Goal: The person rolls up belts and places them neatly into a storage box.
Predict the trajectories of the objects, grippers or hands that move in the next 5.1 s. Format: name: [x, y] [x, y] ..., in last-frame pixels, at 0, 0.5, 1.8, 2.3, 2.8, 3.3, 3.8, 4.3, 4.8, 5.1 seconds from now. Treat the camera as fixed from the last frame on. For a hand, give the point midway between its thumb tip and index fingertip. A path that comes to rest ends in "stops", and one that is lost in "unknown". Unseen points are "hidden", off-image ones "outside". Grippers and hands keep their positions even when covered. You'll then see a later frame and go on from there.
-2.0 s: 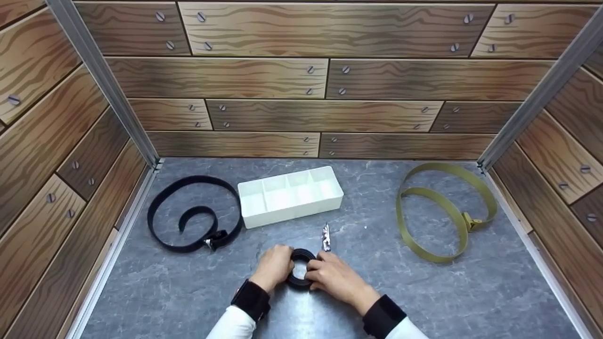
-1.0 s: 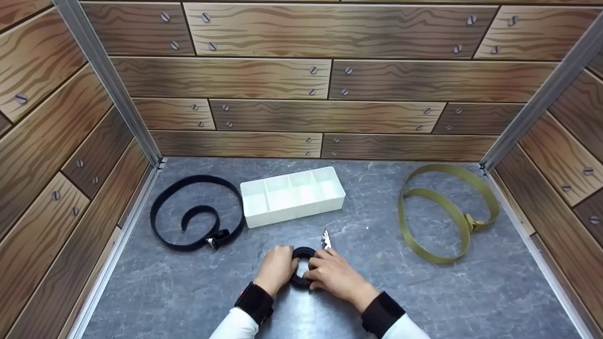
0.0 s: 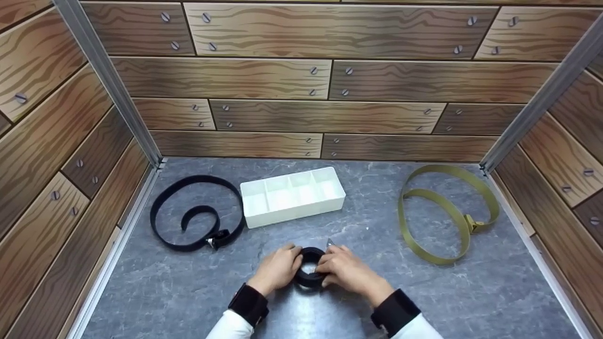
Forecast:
black leather belt with silver buckle: [310, 266] [316, 261] [312, 253] [312, 256] [321, 257] [328, 249] [332, 216] [340, 179] [340, 194] [339, 196]
white divided storage box: [293, 196] [293, 196] [293, 196] [293, 196] [293, 196] [293, 196] [294, 196] [300, 207] stops
left hand: [311, 254] [319, 260] [315, 250] [316, 250] [312, 240] [292, 226] [290, 227] [292, 234] stops
right hand: [326, 280] [333, 267] [325, 251] [325, 256] [331, 252] [338, 244] [343, 213] [352, 178] [350, 189] [348, 193]

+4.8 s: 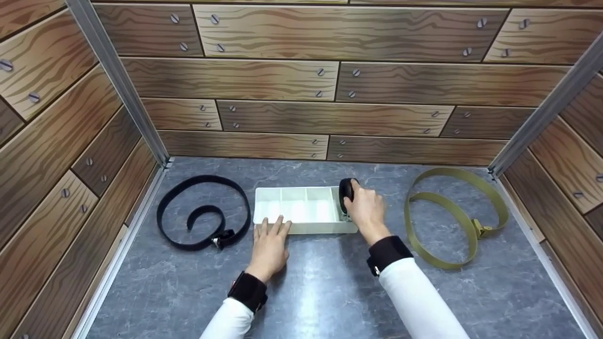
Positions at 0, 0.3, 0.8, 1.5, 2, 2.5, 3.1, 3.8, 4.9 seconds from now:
olive green canvas belt: [455, 215] [455, 215] [455, 215] [455, 215] [455, 215] [449, 217] [395, 232] [349, 237] [346, 237]
left hand: [298, 238] [297, 239] [297, 240] [296, 238] [295, 229] [296, 229] [322, 260] [275, 257] [288, 257]
right hand: [356, 192] [354, 195] [351, 200] [358, 198] [391, 218] [403, 253] [332, 284] [367, 274] [370, 246]

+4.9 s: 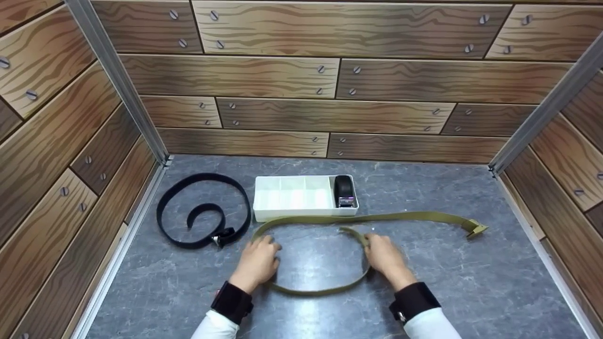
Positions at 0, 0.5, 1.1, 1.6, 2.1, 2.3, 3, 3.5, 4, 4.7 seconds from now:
olive green canvas belt: [347, 235] [330, 244] [328, 244] [329, 244] [330, 241] [331, 241] [323, 239] [327, 240] [327, 242] [325, 245]
left hand: [289, 255] [314, 259] [308, 254] [300, 251] [311, 260] [312, 252] [316, 264] [317, 266] [316, 267] [317, 256]
right hand: [371, 244] [339, 247] [339, 245] [346, 247] [347, 247] [346, 246] [334, 257] [330, 268] [331, 263] [344, 246]

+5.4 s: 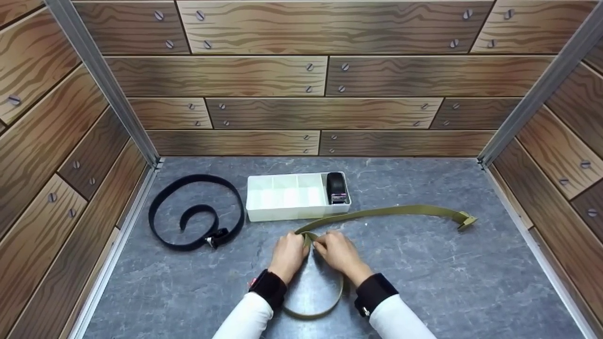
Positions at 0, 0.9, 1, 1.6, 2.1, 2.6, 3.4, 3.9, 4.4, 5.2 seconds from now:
olive green canvas belt: [314, 241] [315, 244] [315, 244] [310, 250] stops
right hand: [323, 248] [320, 255] [319, 256] [315, 260] [319, 251] [319, 250] [333, 251] [322, 257] [326, 257] [322, 263]

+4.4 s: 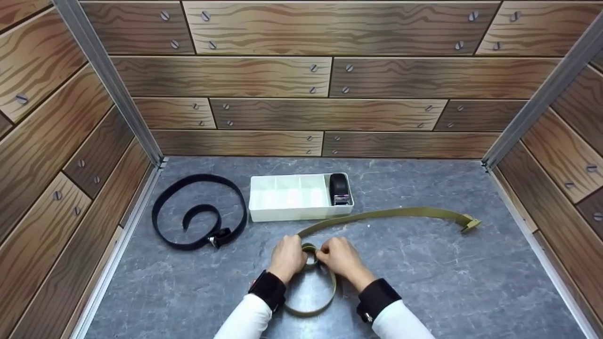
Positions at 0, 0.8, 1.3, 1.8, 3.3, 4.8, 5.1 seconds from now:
olive green canvas belt: [311, 251] [309, 254] [310, 254] [311, 258] [315, 260] stops
right hand: [328, 258] [324, 264] [330, 263] [328, 262] [331, 264] [324, 264] [324, 238]

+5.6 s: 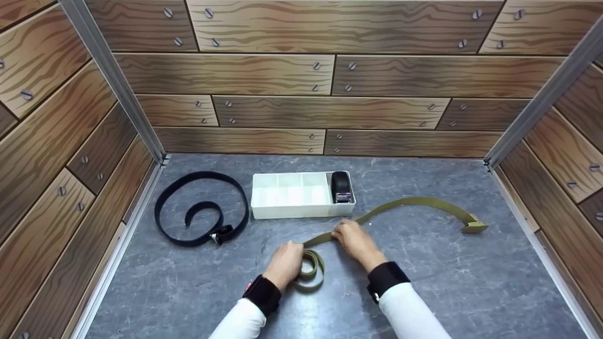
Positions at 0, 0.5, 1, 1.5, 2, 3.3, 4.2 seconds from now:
right hand: [341, 238] [357, 230] [359, 229] [365, 227] [366, 226] [317, 264] [320, 264]

